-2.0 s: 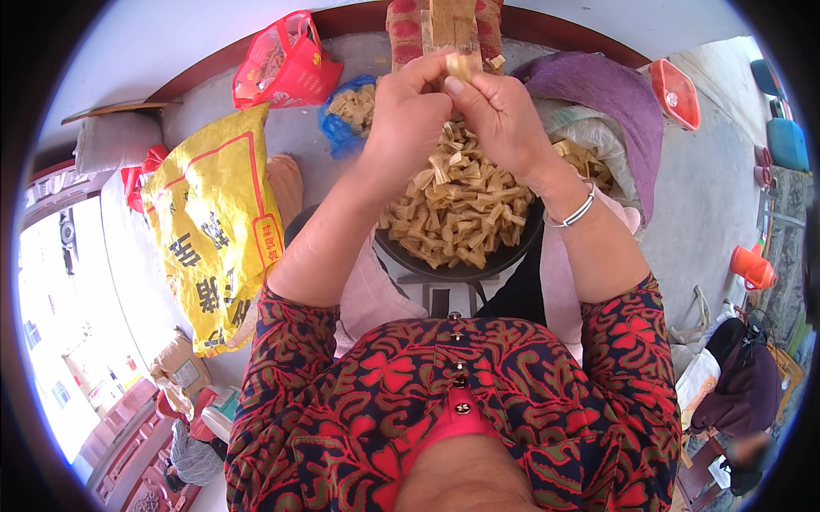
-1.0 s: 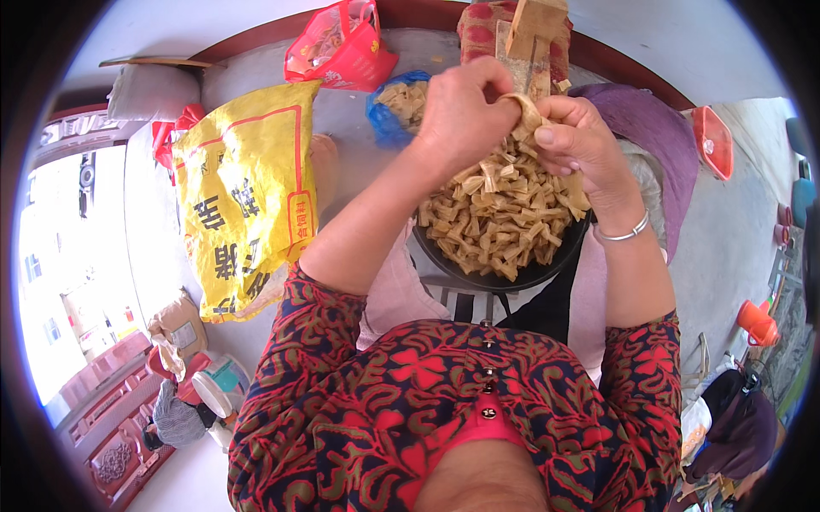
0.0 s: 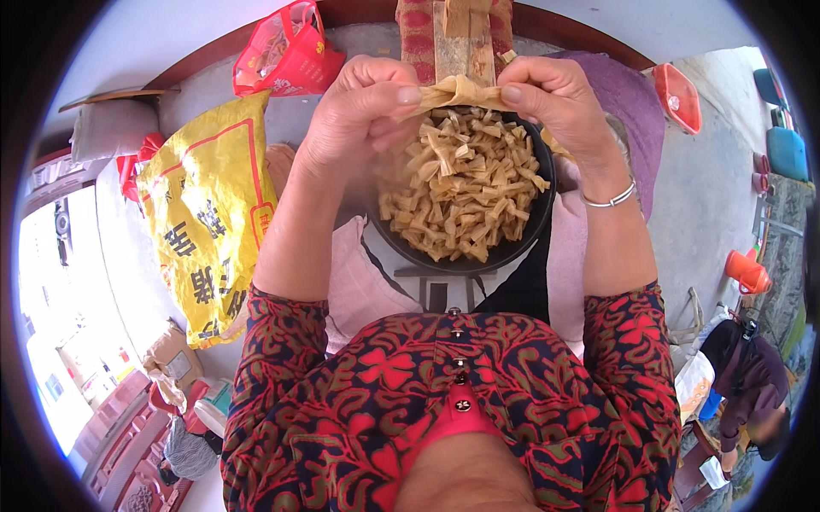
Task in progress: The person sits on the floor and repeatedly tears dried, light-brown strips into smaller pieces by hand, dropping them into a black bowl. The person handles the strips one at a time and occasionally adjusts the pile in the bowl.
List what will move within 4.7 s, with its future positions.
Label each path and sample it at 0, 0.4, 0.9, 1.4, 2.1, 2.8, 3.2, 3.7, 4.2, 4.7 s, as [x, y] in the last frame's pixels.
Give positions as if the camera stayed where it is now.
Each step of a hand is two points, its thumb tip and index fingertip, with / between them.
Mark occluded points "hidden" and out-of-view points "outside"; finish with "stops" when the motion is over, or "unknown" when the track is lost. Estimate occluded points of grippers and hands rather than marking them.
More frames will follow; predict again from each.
light-brown tofu skin strip: [471, 93] [478, 101] [484, 99] [480, 49] [418, 77] [469, 69] [465, 86] [465, 91] [472, 86] [477, 99]
left hand: [418, 86]/[377, 119] [437, 102]/[425, 99] [464, 112]/[450, 108] [455, 44]/[434, 35] [290, 11]/[330, 28] [443, 77]/[453, 62] [436, 76]/[444, 74] [435, 75]/[435, 73] [469, 83]/[443, 105] [405, 95]/[381, 128]
right hand: [509, 91]/[507, 100] [512, 93]/[513, 102] [502, 90]/[515, 99] [492, 34]/[500, 40] [449, 88]/[436, 105] [471, 65]/[471, 95] [467, 87]/[476, 103] [478, 89]/[463, 90] [477, 66]/[460, 73] [515, 115]/[510, 109]

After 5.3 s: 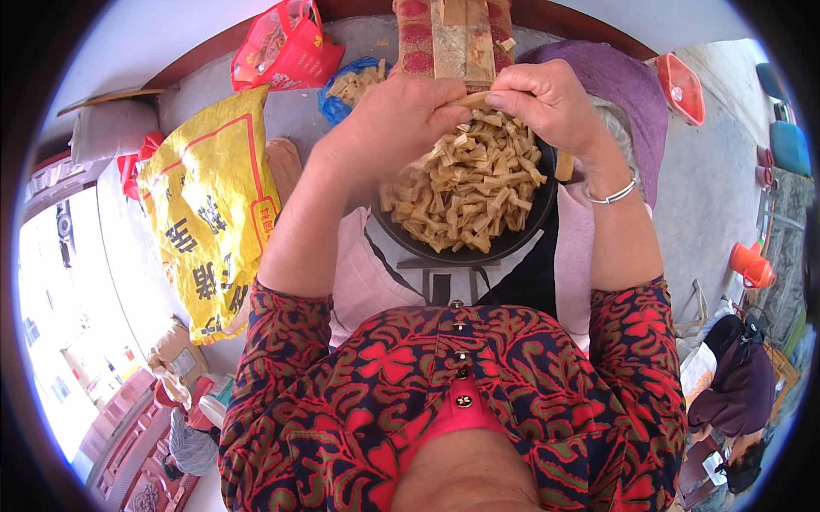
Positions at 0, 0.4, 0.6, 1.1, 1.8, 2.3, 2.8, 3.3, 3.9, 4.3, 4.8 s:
light-brown tofu skin strip: [477, 100] [475, 35] [468, 17] [482, 81] [457, 69] [475, 69] [461, 69] [478, 88] [480, 64] [498, 76] [471, 69]
left hand: [463, 112]/[447, 102] [448, 41]/[436, 33] [444, 25]/[431, 14] [460, 39]/[481, 60] [455, 54]/[472, 29] [438, 74]/[453, 57] [426, 64]/[438, 63] [445, 69]/[442, 65] [445, 58]/[458, 41] [468, 77]/[458, 76] [456, 67]/[444, 93]
right hand: [489, 98]/[503, 106] [498, 34]/[500, 37] [489, 18]/[492, 20] [463, 47]/[447, 66] [446, 84]/[443, 56] [477, 51]/[470, 81] [447, 85]/[454, 72] [494, 79]/[480, 83] [494, 59]/[496, 64] [522, 76]/[505, 72] [495, 65]/[471, 49]

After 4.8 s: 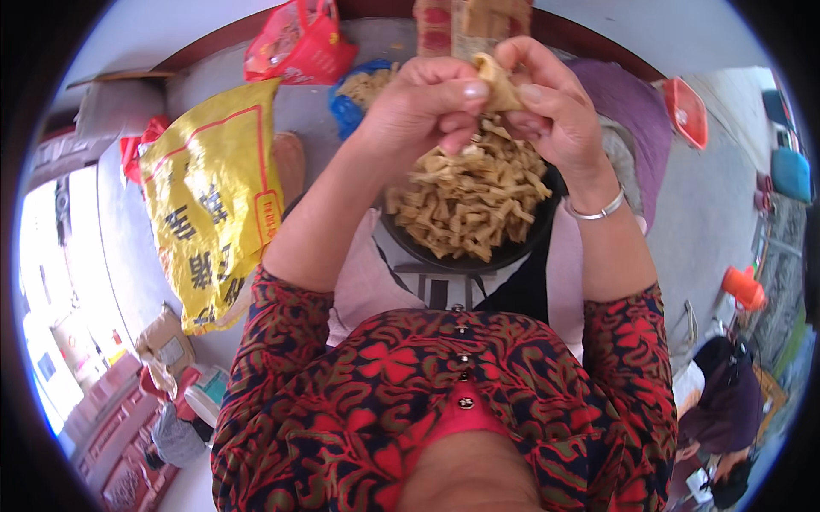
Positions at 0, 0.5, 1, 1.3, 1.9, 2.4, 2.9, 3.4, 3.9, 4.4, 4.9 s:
light-brown tofu skin strip: [497, 86] [488, 91] [492, 103] [491, 108] [525, 102] [504, 77] [490, 39] [510, 58] [454, 80] hidden hidden
left hand: [484, 82]/[468, 107] [443, 73]/[421, 104] [470, 93]/[445, 126] [450, 85]/[410, 127] [457, 86]/[433, 120] [465, 82]/[466, 65] [456, 44]/[448, 27] [454, 52]/[448, 41] [424, 53]/[428, 54] [374, 61]/[365, 61] [398, 91]/[394, 81]
right hand: [520, 85]/[498, 66] [523, 99]/[518, 104] [516, 103]/[519, 108] [531, 113]/[529, 120] [565, 65]/[530, 103] [525, 77]/[528, 94] [511, 36]/[515, 48] [514, 38]/[527, 51] [517, 69]/[511, 82] [566, 55]/[548, 70] [539, 44]/[527, 63]

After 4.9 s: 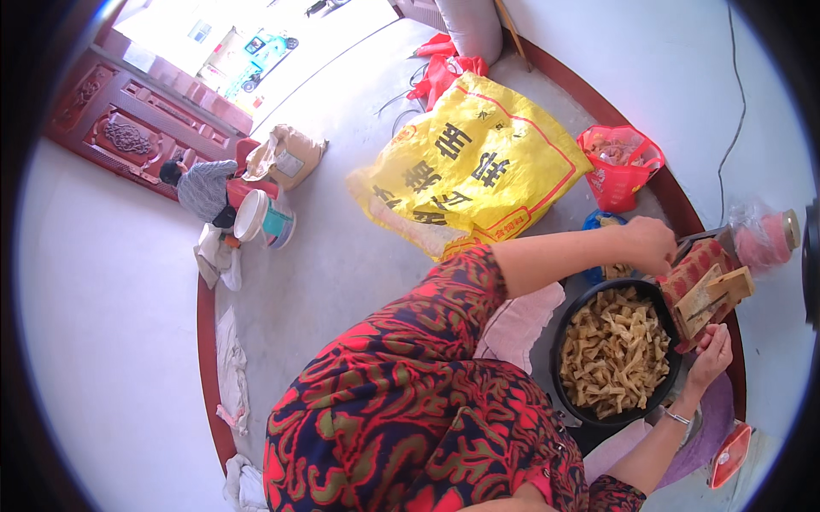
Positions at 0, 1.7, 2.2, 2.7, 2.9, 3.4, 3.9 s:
pale pink towel: [519, 325] outside outside [629, 344] [648, 367] [633, 345] [621, 371]

